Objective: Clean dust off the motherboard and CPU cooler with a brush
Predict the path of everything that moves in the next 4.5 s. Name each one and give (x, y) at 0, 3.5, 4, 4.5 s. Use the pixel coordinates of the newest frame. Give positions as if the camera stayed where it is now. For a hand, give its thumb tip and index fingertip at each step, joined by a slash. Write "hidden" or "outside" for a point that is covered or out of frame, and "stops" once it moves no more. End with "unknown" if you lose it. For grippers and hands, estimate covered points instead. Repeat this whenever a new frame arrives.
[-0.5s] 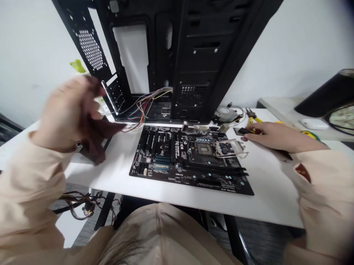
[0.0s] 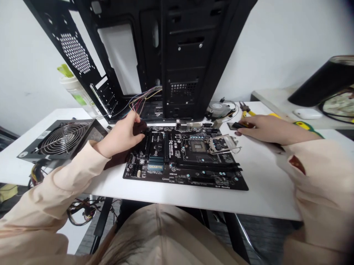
brown cleaning cloth: (126, 146) hidden (126, 142) (136, 141)
yellow-handled screwdriver: (274, 116) (274, 117) (327, 89) (200, 99)
black dusting brush: (252, 132) (262, 137) stops
right hand: (236, 130)/(238, 126) (277, 123)/(281, 120) (313, 95)/(323, 94) (187, 105)/(181, 105)

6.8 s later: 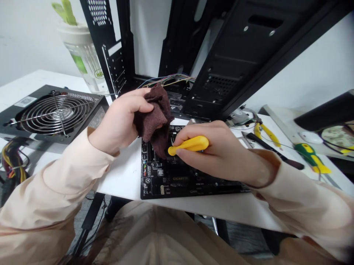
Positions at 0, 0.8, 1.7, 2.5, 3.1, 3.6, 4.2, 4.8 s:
brown cleaning cloth: (155, 119) (163, 117) (162, 117) (165, 108) (143, 94) (123, 82) (152, 113) (152, 115)
yellow-handled screwdriver: (183, 147) (192, 139) (184, 127) (190, 117) (208, 110) (210, 109) (203, 114) (164, 124)
left hand: (148, 109)/(163, 99) (156, 107)/(175, 98) (157, 109)/(170, 101) (157, 103)/(166, 83) unknown
right hand: (180, 148)/(180, 153) (186, 139)/(189, 146) (179, 129)/(179, 130) (183, 117)/(181, 119) (199, 108)/(197, 111) (204, 106)/(204, 108) (197, 111)/(197, 115) (159, 125)/(161, 128)

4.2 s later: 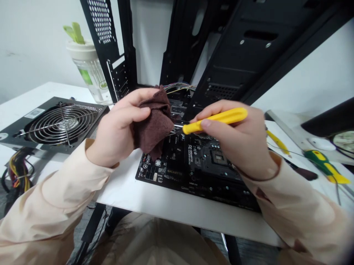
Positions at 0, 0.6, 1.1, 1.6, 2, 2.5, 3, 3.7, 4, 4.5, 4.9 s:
brown cleaning cloth: (153, 124) (154, 125) (149, 125) (150, 127) (151, 120) (152, 118) (151, 119) (157, 121) (171, 117) (205, 115) (173, 123)
yellow-handled screwdriver: (205, 124) (165, 134) (160, 126) (163, 123) (167, 115) (169, 111) (170, 111) (173, 105) (183, 91) (225, 105) (203, 112)
left hand: (151, 111)/(163, 95) (148, 111)/(155, 94) (144, 110)/(146, 97) (146, 110)/(147, 99) (144, 106)/(146, 96) (148, 107)/(149, 97) (146, 106)/(148, 97) (155, 110)/(159, 100) (163, 118)/(171, 99) (214, 84)/(209, 57) (167, 107)/(168, 98)
right hand: (198, 121)/(198, 125) (161, 134)/(162, 137) (154, 123)/(158, 123) (157, 116)/(162, 117) (159, 110)/(166, 110) (162, 107)/(170, 109) (162, 107)/(171, 110) (165, 103)/(172, 106) (173, 91)/(177, 95) (211, 91)/(223, 100) (196, 102)/(203, 107)

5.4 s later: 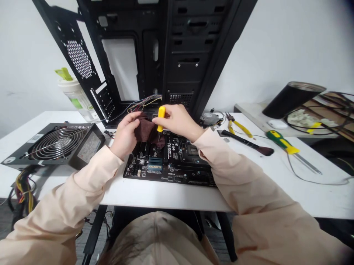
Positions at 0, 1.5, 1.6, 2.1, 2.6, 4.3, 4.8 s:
brown cleaning cloth: (148, 131) (154, 129) (159, 130) (158, 130) (158, 130) hidden hidden
yellow-handled screwdriver: (161, 123) (187, 107) (189, 107) (168, 124) (169, 121) hidden hidden
left hand: (140, 121)/(140, 114) (139, 114)/(142, 102) (148, 116)/(149, 106) (150, 117)/(150, 110) (150, 121)/(149, 114) unknown
right hand: (153, 120)/(161, 121) (173, 101)/(183, 103) (174, 102)/(184, 105) (161, 122)/(167, 121) (163, 119)/(170, 119) unknown

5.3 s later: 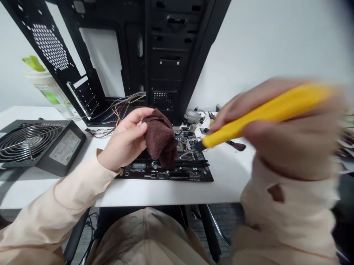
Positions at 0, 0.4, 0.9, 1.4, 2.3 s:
brown cleaning cloth: (160, 137) (159, 138) (158, 141) (168, 151) (176, 151)
yellow-handled screwdriver: hidden (185, 148) (186, 148) (190, 152) (219, 148)
left hand: (152, 125)/(152, 114) (154, 128)/(155, 118) (154, 131)/(156, 123) (165, 160)/(176, 140) (160, 164)/(173, 147)

